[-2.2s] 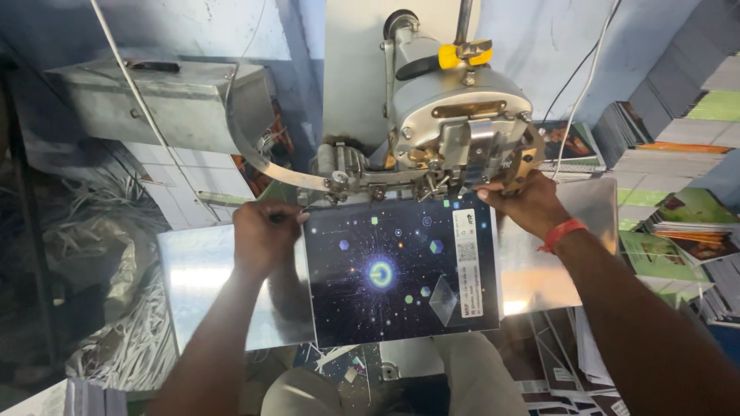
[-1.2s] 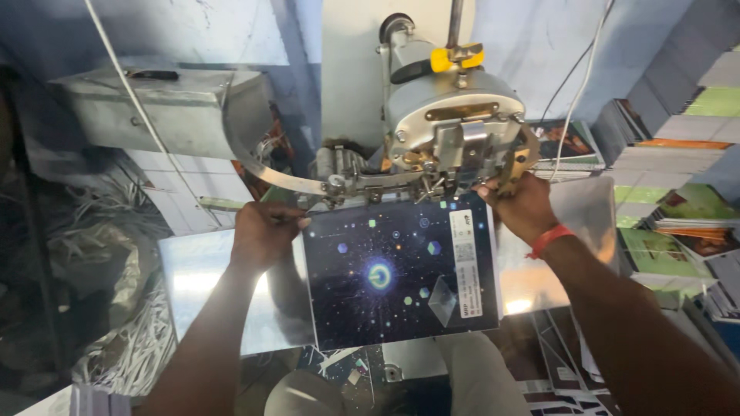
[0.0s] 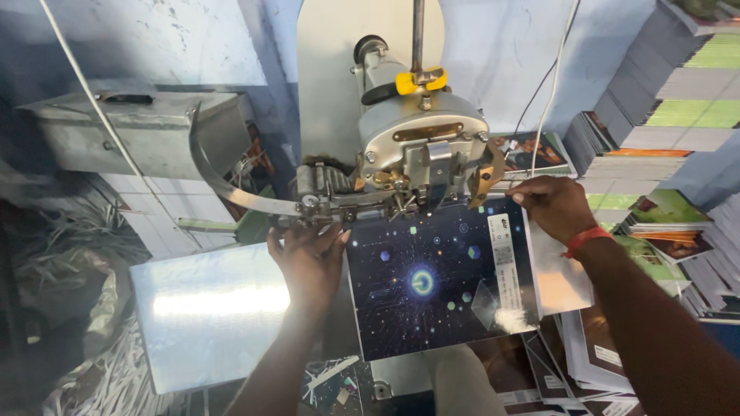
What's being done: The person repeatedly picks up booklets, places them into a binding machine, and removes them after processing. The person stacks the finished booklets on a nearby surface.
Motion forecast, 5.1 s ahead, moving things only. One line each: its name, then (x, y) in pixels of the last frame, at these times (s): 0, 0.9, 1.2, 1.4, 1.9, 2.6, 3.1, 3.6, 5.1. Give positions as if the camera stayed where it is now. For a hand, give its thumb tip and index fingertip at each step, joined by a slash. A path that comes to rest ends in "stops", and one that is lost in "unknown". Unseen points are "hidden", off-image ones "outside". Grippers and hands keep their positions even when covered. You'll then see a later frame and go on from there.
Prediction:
dark blue and white printed booklet: (441, 277) (487, 269) (488, 270) (489, 269) (558, 253) (673, 307) (638, 342) stops
left hand: (345, 238)/(338, 224) (392, 237)/(386, 224) (392, 236)/(385, 219) (392, 236)/(385, 217) (378, 272)/(368, 238) (379, 275)/(368, 239) (371, 302)/(369, 263) (239, 386)/(224, 353) outside
right hand: (515, 197)/(512, 191) (474, 221)/(460, 199) (469, 229)/(467, 212) (467, 229)/(464, 208) (543, 216)/(559, 188) (694, 293)/outside (495, 276)/(491, 271) (379, 300)/(370, 288) (289, 332)/(281, 311)

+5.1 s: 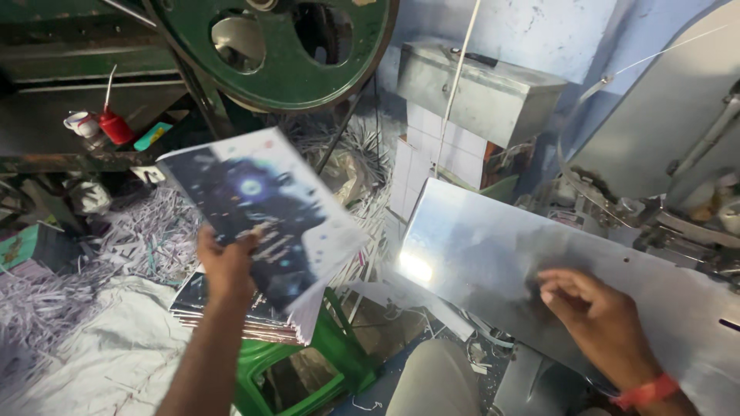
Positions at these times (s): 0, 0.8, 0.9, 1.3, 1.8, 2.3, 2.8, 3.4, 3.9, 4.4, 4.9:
dark blue and white printed booklet: (264, 215) (580, 231) (601, 258) (692, 311) (666, 368) (544, 234) (474, 222) (464, 259) (604, 338) (636, 344) (656, 351)
left hand: (255, 236)/(231, 216) (504, 262)/(459, 232) (503, 244)/(464, 200) (625, 279)/(662, 245) (512, 284)/(508, 279) (398, 217)/(401, 213) (358, 206)/(360, 204) (373, 219)/(372, 219) (527, 230)/(523, 214) (567, 227)/(559, 218) (551, 232)/(555, 226)
right hand: (545, 295)/(543, 277) (645, 251)/(654, 227) (669, 275)/(688, 247) (724, 308)/outside (724, 354)/(705, 318) outside/(731, 351) (573, 293)/(551, 295) (540, 274)/(527, 280) outside/(732, 340) outside outside

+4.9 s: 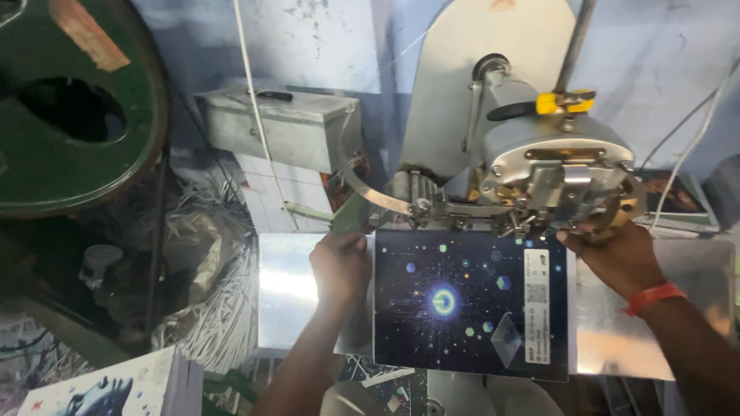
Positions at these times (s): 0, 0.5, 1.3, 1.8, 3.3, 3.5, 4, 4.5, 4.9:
dark blue and white printed booklet: (472, 303) (469, 304) (469, 305) (471, 307) (515, 310) (526, 315) (529, 311) (595, 323) (596, 325)
left hand: (362, 240)/(364, 233) (373, 238)/(368, 230) (373, 241)/(370, 231) (378, 241)/(375, 234) (421, 245)/(423, 238) (434, 247)/(433, 237) (436, 243)/(435, 235) (498, 261)/(492, 245) (495, 262)/(490, 244)
right hand: (561, 238)/(573, 224) (555, 243)/(559, 230) (554, 244)/(559, 232) (557, 246)/(563, 236) (610, 246)/(611, 236) (621, 250)/(621, 241) (622, 245)/(623, 237) (693, 255)/(693, 247) (621, 264)/(627, 226)

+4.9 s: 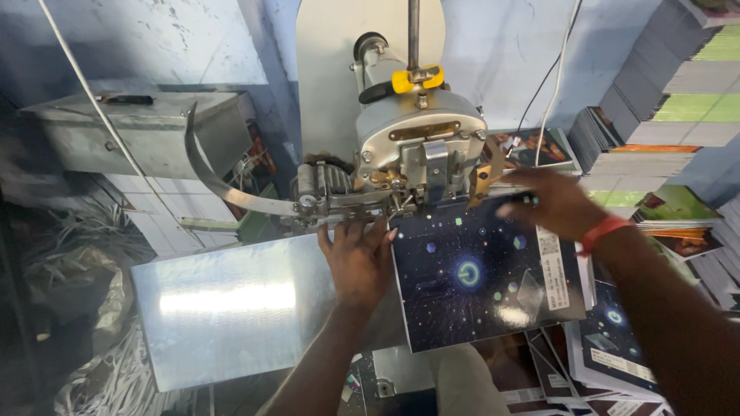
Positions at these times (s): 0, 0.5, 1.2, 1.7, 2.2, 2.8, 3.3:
dark blue and white printed booklet: (488, 273) (633, 222) (640, 324) hidden hidden hidden hidden
left hand: (392, 236)/(384, 220) (389, 251)/(383, 219) (377, 244)/(372, 216) (334, 310)/(338, 275) (116, 387)/(88, 363) outside outside
right hand: (501, 213)/(502, 178) (652, 194)/(680, 184) (658, 229)/(660, 222) (421, 272)/(414, 265) (309, 302)/(308, 291) (284, 327)/(287, 316) (278, 321)/(283, 308)

